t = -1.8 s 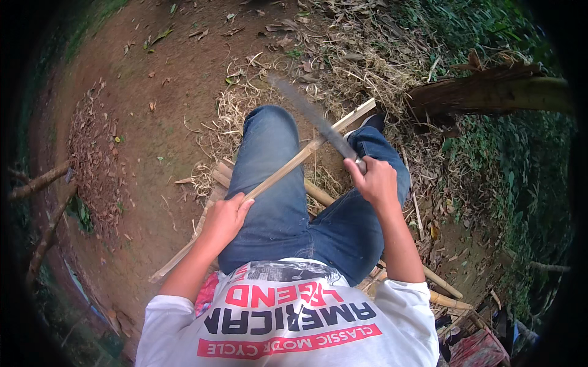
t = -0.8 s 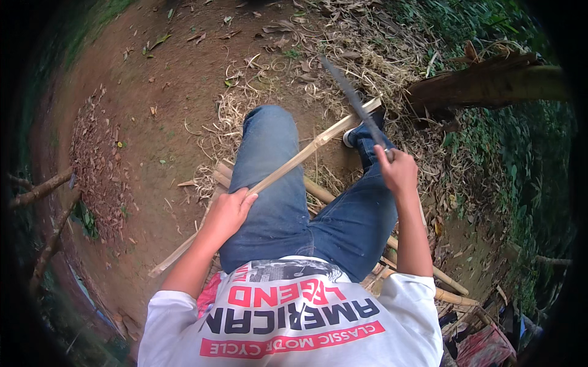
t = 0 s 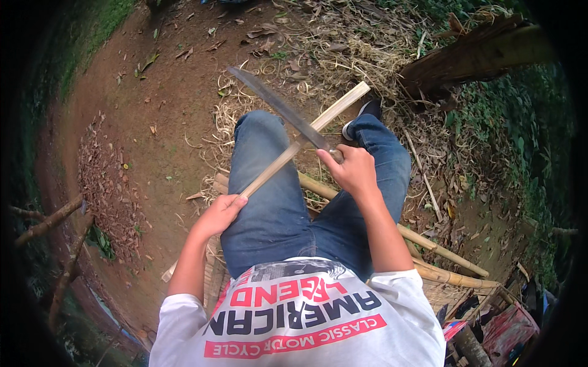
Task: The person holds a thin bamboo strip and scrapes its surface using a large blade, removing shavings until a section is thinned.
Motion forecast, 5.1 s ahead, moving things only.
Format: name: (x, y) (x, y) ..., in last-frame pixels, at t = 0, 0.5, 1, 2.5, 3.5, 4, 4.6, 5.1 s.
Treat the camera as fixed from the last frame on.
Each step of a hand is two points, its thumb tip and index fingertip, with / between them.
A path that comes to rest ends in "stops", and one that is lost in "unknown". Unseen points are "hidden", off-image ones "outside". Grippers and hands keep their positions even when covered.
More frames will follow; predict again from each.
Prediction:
thin bamboo strip: (265, 176) (263, 179) (260, 181) (261, 184) (260, 189) (263, 183) stops
large machete with wooden handle: (292, 117) (323, 99) (311, 99) (345, 100) (371, 102) (371, 107) (377, 103) (377, 98)
left hand: (246, 197)/(241, 213) (247, 196)/(238, 210) (248, 194)/(238, 210) (244, 203)/(230, 213) (246, 201)/(236, 203) stops
right hand: (322, 152)/(339, 161) (340, 137)/(357, 146) (337, 132)/(357, 141) (358, 145)/(363, 145) (381, 156)/(382, 144) (382, 162)/(384, 150) (376, 165)/(377, 153) (374, 163)/(375, 148)

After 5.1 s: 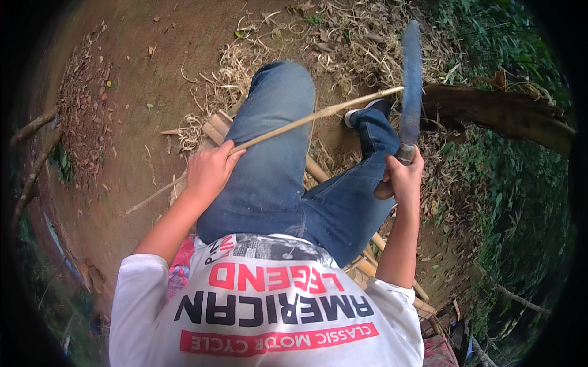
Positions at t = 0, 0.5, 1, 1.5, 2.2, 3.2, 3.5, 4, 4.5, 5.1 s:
large machete with wooden handle: (412, 103) (398, 108) (403, 104) (395, 104) (347, 117) (370, 96) (385, 93) (359, 94) (348, 107) (325, 116)
right hand: (385, 162)/(389, 147) (377, 168)/(382, 151) (374, 166)/(381, 154) (373, 168)/(379, 152) (351, 182)/(352, 163) (357, 160)/(361, 148) (370, 153)/(376, 139) (364, 153)/(367, 140) (356, 161)/(359, 146) (346, 169)/(347, 155)

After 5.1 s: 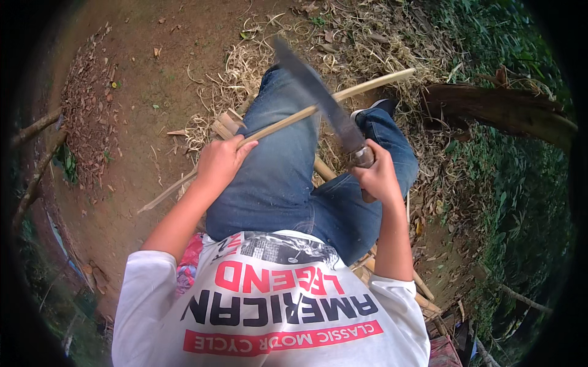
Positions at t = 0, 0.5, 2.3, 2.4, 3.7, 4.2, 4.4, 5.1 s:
large machete with wooden handle: (334, 114) (380, 99) (392, 94) (390, 94) (324, 110) (385, 76) (353, 87) (379, 87)
left hand: (256, 144)/(241, 144) (253, 139)/(238, 150) (258, 131)/(238, 152) (258, 131)/(239, 153) (257, 131)/(239, 152) (254, 136)/(243, 143) stops
right hand: (355, 165)/(356, 152) (361, 153)/(369, 143) (370, 150)/(374, 140) (366, 153)/(370, 142) (338, 167)/(341, 152) (366, 128)/(373, 119) (360, 140)/(364, 129) (367, 149)/(369, 137)

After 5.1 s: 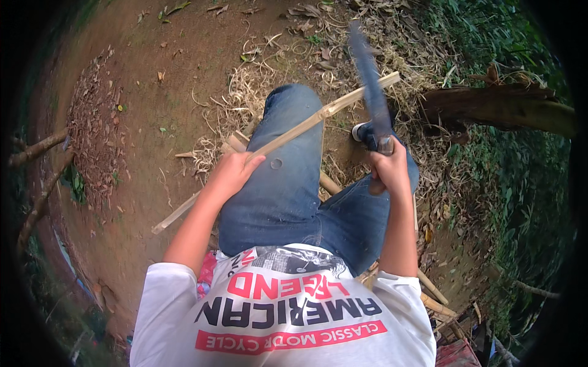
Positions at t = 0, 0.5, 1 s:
large machete with wooden handle: (375, 101) (356, 115) (352, 122)
right hand: (368, 162)/(369, 150) (364, 168)/(366, 158) (363, 175)/(362, 161)

